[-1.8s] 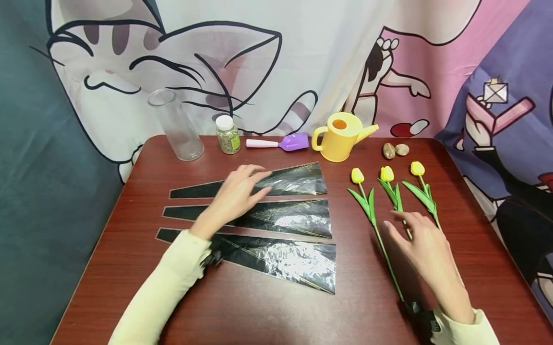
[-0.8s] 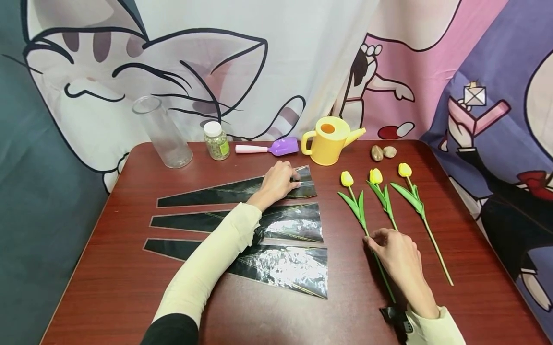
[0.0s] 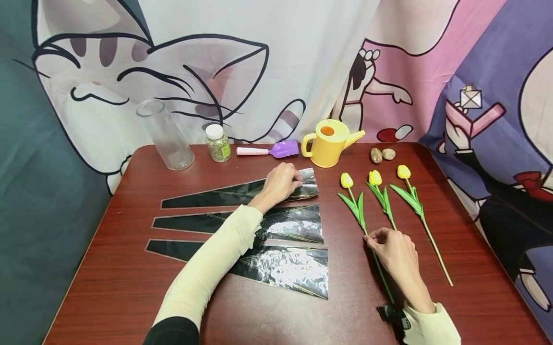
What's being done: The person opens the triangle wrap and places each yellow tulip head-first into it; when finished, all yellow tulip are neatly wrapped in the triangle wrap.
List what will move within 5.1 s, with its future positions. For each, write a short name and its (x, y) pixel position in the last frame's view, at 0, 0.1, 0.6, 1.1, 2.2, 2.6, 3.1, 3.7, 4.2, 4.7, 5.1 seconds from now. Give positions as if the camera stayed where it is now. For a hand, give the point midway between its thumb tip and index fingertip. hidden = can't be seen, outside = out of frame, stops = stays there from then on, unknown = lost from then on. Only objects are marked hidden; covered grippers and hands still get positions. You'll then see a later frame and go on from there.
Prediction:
yellow tulip: (363, 225) (363, 225) (366, 221) (364, 218) (394, 180) (393, 181) (359, 181) (332, 184) (323, 191) stops
black triangular plastic flower sleeve: (244, 194) (243, 195) (244, 197) (243, 200) (231, 209) (230, 210) (233, 208) (229, 206) (231, 204) (233, 208) (239, 206)
right hand: (369, 239) (371, 238) (373, 232) (374, 230) (380, 179) (377, 180) (345, 182) (319, 189) (326, 185) (361, 188) (360, 191)

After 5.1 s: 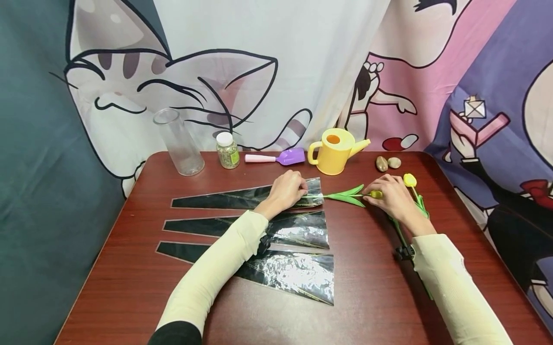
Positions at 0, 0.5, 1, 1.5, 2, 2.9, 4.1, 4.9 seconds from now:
yellow tulip: (333, 196) (333, 197) (311, 197) (312, 196) (312, 196) (314, 197) (315, 196) (276, 197)
black triangular plastic flower sleeve: (250, 198) (250, 198) (253, 198) (253, 198) (254, 198) (255, 198) (255, 198) (262, 197)
left hand: (306, 192) (307, 192) (310, 193) (310, 192) (310, 192) (311, 192) (313, 192) (310, 223)
right hand: (365, 197) (365, 197) (337, 198) (326, 194) (324, 195) (345, 194) (330, 194) (391, 196)

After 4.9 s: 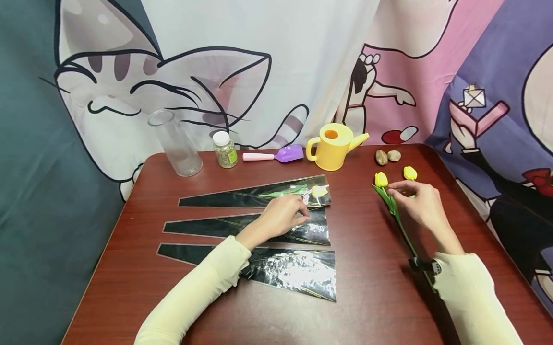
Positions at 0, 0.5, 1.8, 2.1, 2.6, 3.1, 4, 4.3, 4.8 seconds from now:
yellow tulip: (397, 216) (397, 216) (397, 220) (395, 220) (394, 215) (391, 207) (405, 198) (411, 202) (397, 209)
right hand: (390, 190) (402, 224) (402, 228) (402, 226) (399, 222) (395, 215) (398, 205) (402, 204) (386, 211)

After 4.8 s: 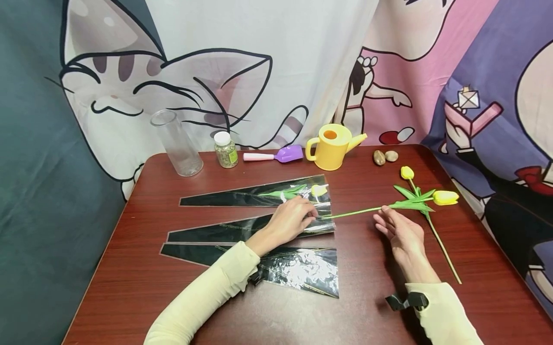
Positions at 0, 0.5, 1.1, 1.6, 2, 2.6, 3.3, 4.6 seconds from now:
yellow tulip: (396, 206) (362, 212) (347, 217) (343, 219) (343, 220) (342, 219) (342, 219) (323, 222)
right hand: (384, 209) (352, 216) (338, 222) (367, 210) (375, 215) (370, 219) (373, 218) (343, 219)

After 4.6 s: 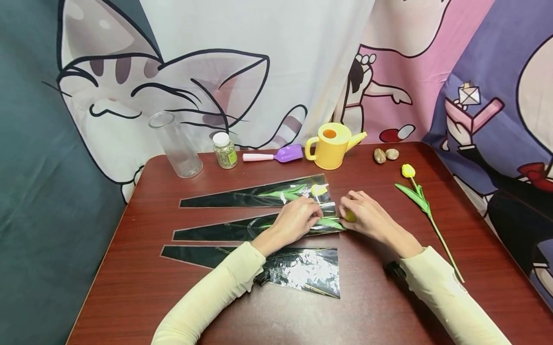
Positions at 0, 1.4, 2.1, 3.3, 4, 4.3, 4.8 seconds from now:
yellow tulip: (322, 222) (322, 224) (325, 223) (280, 225) stops
black triangular plastic flower sleeve: (254, 228) (254, 229) (256, 227) (260, 226) (265, 226) stops
black triangular plastic flower sleeve: (270, 265) (270, 265) (270, 265) (270, 265) (270, 265) (250, 262) (250, 261)
left hand: (320, 219) (320, 219) (324, 217) (327, 223) (323, 267) stops
right hand: (343, 218) (359, 221) (343, 221) (390, 204) (443, 219) (440, 224) (438, 221)

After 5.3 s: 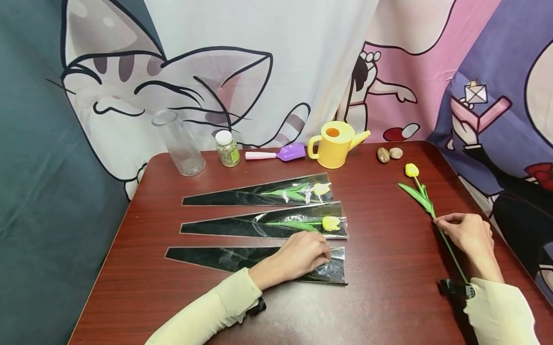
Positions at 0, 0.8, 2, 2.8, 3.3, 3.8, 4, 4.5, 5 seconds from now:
yellow tulip: (433, 215) (435, 212) (406, 234) (419, 244) (385, 246) (355, 248) (345, 250) (343, 253) (348, 256)
black triangular plastic flower sleeve: (253, 258) (253, 262) (245, 255) (252, 252) (254, 252) (243, 251) (241, 250) (245, 253) (247, 257)
left hand: (328, 263) (329, 262) (328, 251) (330, 249) (337, 250) stops
right hand: (441, 221) (436, 218) (412, 235) (412, 245) (375, 248) (353, 252) (349, 256) (386, 243) (395, 250)

